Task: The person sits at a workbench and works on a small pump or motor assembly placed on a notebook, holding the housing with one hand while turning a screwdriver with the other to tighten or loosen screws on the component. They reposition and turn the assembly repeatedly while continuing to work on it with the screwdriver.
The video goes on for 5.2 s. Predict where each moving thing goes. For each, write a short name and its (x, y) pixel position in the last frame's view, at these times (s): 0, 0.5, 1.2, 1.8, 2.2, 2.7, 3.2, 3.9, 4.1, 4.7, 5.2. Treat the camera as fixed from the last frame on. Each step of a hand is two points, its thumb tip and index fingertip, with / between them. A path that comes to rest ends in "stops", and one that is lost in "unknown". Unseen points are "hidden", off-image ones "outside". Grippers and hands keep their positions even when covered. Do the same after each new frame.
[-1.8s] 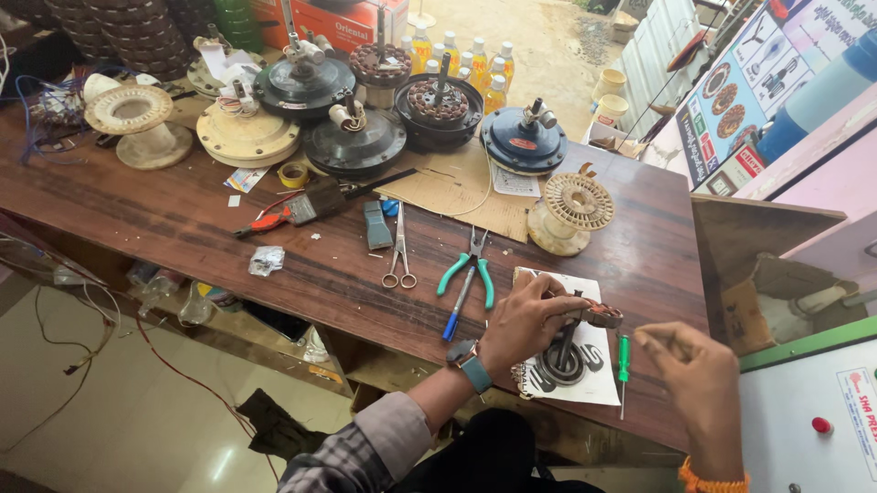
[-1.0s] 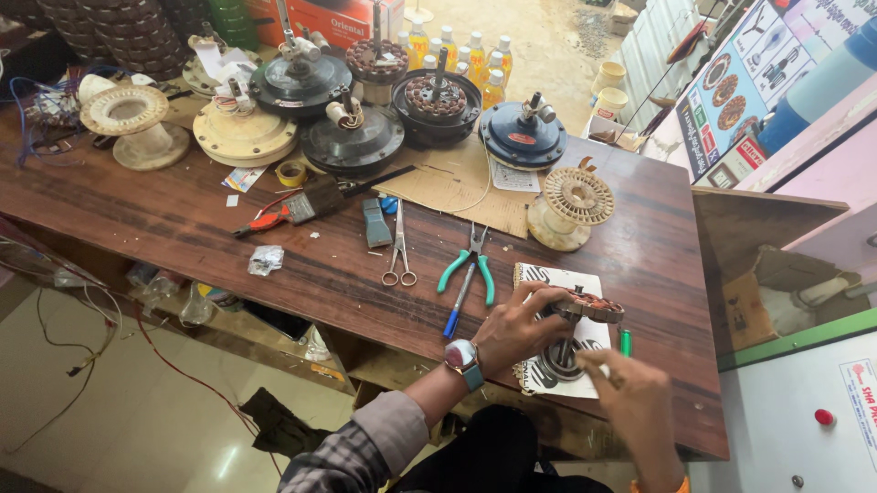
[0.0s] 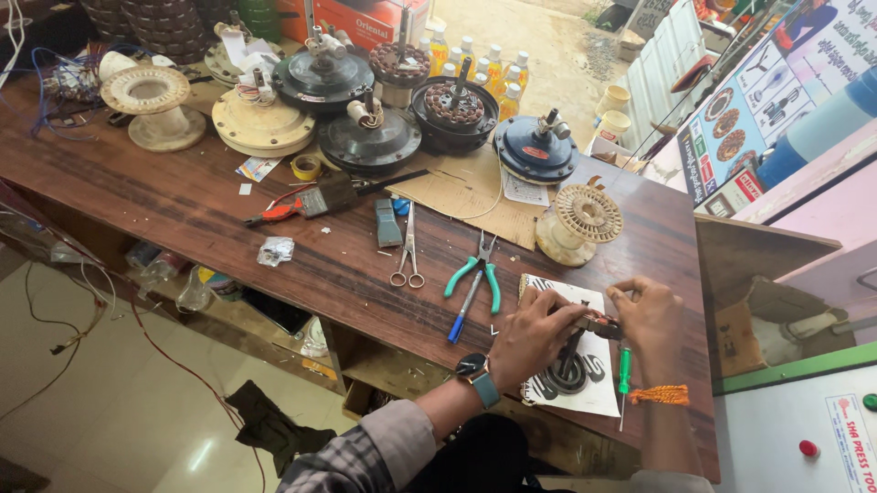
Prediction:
left hand: (578, 328)/(587, 308) (569, 332)/(589, 312) (558, 345)/(589, 343) (571, 331)/(559, 324) (576, 329)/(563, 326) (578, 335)/(572, 306) (580, 339)/(589, 314) (564, 357)/(575, 344) (569, 345)/(557, 334) (579, 335)/(567, 326) (583, 340)/(589, 318)
right hand: (610, 291)/(616, 290) (649, 343)/(652, 337) (561, 392)/(562, 383) (596, 307)/(602, 303) (582, 292)/(587, 291) (607, 296)/(615, 293) (621, 375)/(621, 368) (569, 395)/(572, 384) (595, 365)/(599, 358) (597, 296)/(603, 293) (652, 368)/(651, 361)

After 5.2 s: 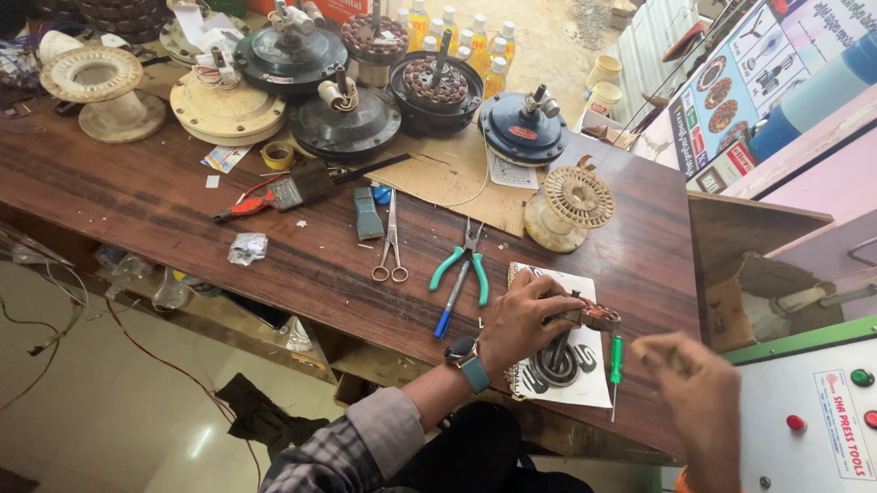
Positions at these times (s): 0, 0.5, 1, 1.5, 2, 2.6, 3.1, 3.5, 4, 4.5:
copper-wound fan stator with shaft: (588, 315) (583, 311) (581, 307) (572, 305) (587, 313) (582, 312) (582, 310) (577, 305) (567, 302) (591, 314)
left hand: (575, 326)/(581, 305) (554, 332)/(591, 329) (560, 324)/(544, 319) (566, 320)/(558, 308) (576, 325)/(582, 304) (569, 326)/(579, 302) (554, 342)/(570, 333) (558, 323)/(544, 318) (564, 320)/(554, 313) (578, 326)/(588, 304)
right hand: (644, 353)/(643, 346) (555, 376)/(559, 369) (597, 344)/(601, 335) (579, 278)/(584, 274) (644, 322)/(645, 319) (576, 359)/(581, 352) (559, 378)/(561, 369) (592, 335)/(597, 327) (573, 278)/(580, 275) (643, 329)/(646, 324)

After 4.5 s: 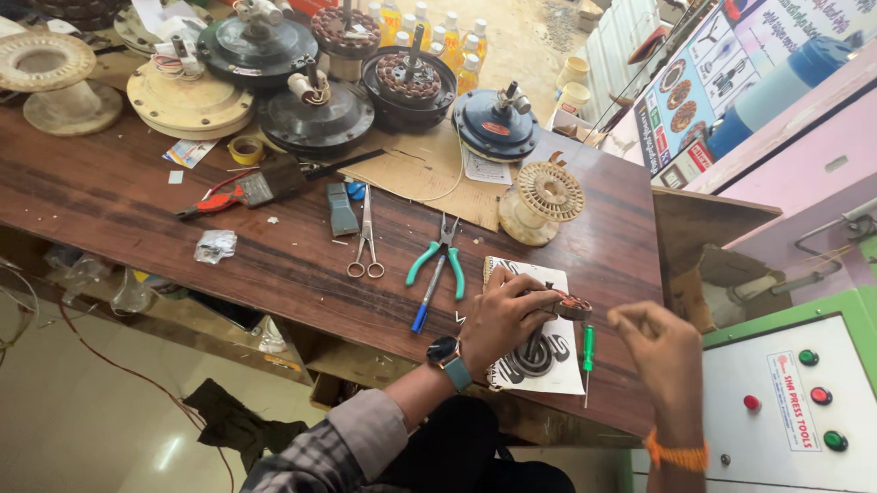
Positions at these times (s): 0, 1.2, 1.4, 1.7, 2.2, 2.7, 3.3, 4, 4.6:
copper-wound fan stator with shaft: (565, 305) (556, 300) (545, 296) (543, 295) (547, 296) (565, 301) stops
left hand: (553, 317)/(562, 296) (540, 324)/(525, 317) (537, 318)/(522, 316) (542, 311)/(528, 308) (543, 306)/(534, 280) (554, 311)/(560, 291) (544, 312)/(552, 289) (537, 330)/(539, 319) (532, 314)/(515, 315)
right hand: (614, 319)/(617, 314) (555, 355)/(559, 347) (570, 309)/(574, 304) (554, 277)/(561, 273) (548, 278)/(552, 277) (598, 268)/(610, 265) (581, 338)/(584, 337) (541, 390)/(541, 379) (566, 341)/(572, 335)

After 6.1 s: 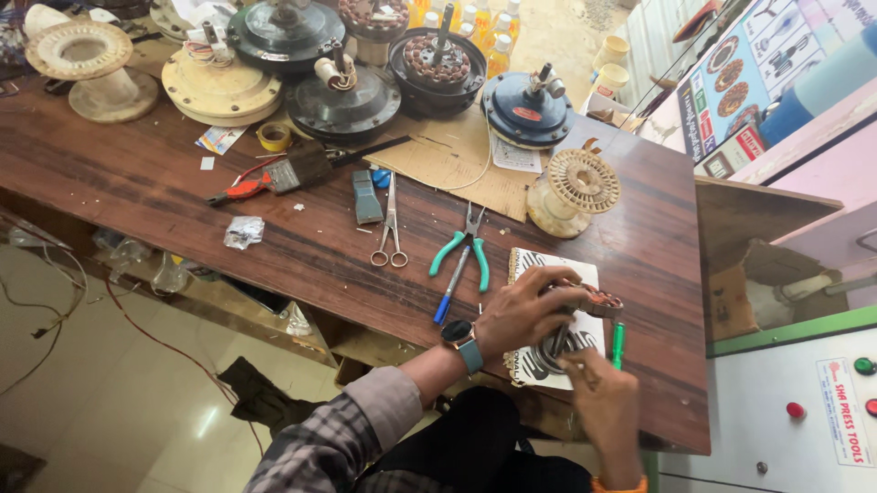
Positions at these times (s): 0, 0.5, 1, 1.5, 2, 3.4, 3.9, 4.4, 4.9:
copper-wound fan stator with shaft: (591, 301) (583, 296) (575, 289) (588, 300) (587, 301) (581, 295) (578, 291) (592, 296) (590, 296)
left hand: (574, 321)/(586, 297) (567, 320)/(548, 312) (564, 303)/(549, 299) (571, 315)/(571, 285) (574, 317)/(586, 289) (561, 312)/(541, 308) (564, 306)/(550, 301) (578, 308)/(576, 285) (565, 317)/(583, 313)
right hand: (562, 361)/(568, 357) (586, 368)/(588, 361) (586, 266)/(597, 266) (626, 270)/(636, 270) (587, 348)/(589, 345) (604, 359)/(606, 347) (586, 264)/(591, 259) (643, 287)/(651, 282) (564, 357)/(566, 350)

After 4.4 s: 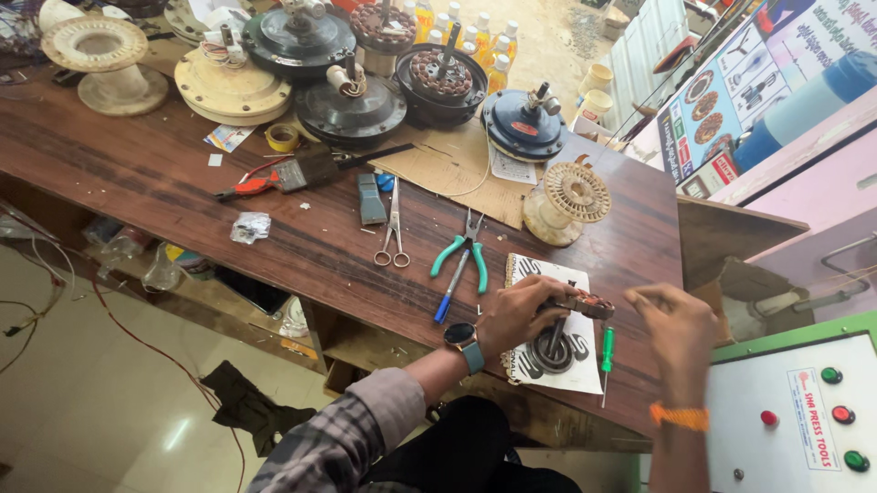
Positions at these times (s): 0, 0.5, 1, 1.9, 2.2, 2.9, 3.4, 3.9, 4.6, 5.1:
left hand: (569, 314)/(568, 291) (556, 323)/(574, 318) (561, 313)/(543, 309) (579, 324)/(576, 295) (574, 316)/(581, 289) (564, 313)/(570, 287) (560, 327)/(567, 318) (561, 307)/(548, 300) (576, 308)/(577, 287) (574, 312)/(582, 287)
right hand: (630, 296)/(636, 291) (553, 362)/(555, 356) (599, 350)/(603, 338) (610, 270)/(621, 264) (638, 333)/(636, 325) (563, 336)/(566, 330) (569, 362)/(575, 349) (594, 293)/(600, 285) (604, 270)/(615, 264) (616, 337)/(618, 329)

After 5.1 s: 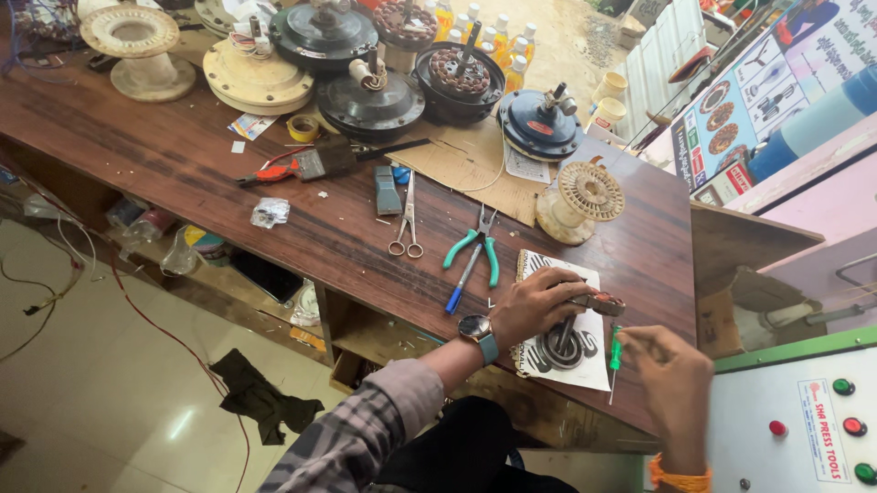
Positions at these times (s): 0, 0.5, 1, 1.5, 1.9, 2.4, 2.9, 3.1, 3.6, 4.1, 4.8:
left hand: (582, 312)/(591, 287) (564, 322)/(587, 317) (574, 325)/(570, 312) (576, 308)/(572, 300) (578, 309)/(573, 297) (585, 313)/(597, 290) (575, 317)/(596, 295) (566, 327)/(592, 323) (568, 318)/(570, 312) (579, 308)/(568, 300) (588, 315)/(601, 289)
right hand: (624, 338)/(626, 331) (577, 346)/(583, 339) (577, 350)/(580, 339) (603, 301)/(606, 291) (594, 275)/(599, 271) (651, 328)/(651, 320) (574, 351)/(578, 343) (571, 362)/(575, 353) (577, 362)/(582, 351) (598, 282)/(604, 276) (635, 293)/(641, 291)

